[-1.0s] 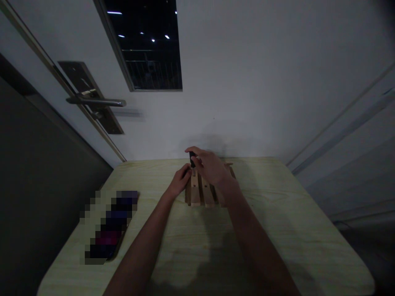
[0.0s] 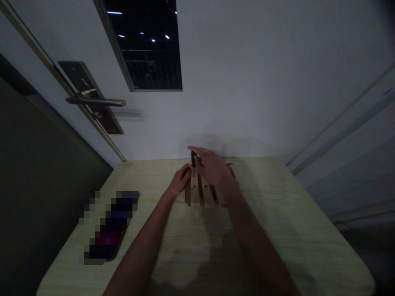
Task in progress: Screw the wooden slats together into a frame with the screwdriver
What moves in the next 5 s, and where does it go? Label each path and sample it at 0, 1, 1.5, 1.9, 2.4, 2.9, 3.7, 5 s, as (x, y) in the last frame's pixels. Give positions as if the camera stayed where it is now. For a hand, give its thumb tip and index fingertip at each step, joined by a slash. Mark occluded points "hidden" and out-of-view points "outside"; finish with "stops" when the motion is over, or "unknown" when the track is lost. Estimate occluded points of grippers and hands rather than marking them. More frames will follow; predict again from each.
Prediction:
right hand: (196, 157)/(188, 148) (188, 161)/(194, 160) (190, 160)/(192, 162) (188, 160)/(191, 163) (190, 162)/(187, 160) (196, 170)/(193, 169) (196, 163)/(187, 155) (197, 163)/(189, 159)

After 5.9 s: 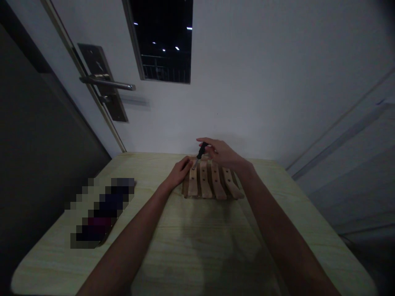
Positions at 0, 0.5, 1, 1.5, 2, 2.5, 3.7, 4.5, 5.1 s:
small black-handled screwdriver: (201, 152) (199, 153) (194, 155) (194, 154) (196, 153) (196, 154) (197, 154) (195, 154) (193, 156)
right hand: (205, 147)/(197, 142) (200, 152)/(195, 146) (193, 154)/(191, 151) (193, 152)/(189, 147) (196, 149)/(190, 146) (190, 150)/(194, 150) (192, 149)/(192, 149) (189, 149)/(190, 148) (190, 148)/(185, 148)

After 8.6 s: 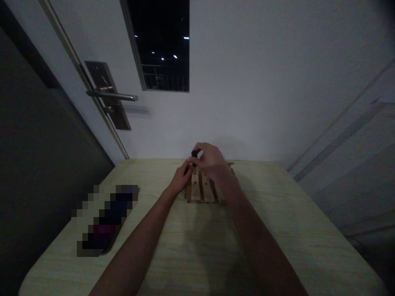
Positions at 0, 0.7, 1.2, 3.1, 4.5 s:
right hand: (190, 157)/(193, 155) (195, 157)/(189, 147) (198, 156)/(191, 148) (197, 155)/(196, 147) (199, 153)/(196, 148)

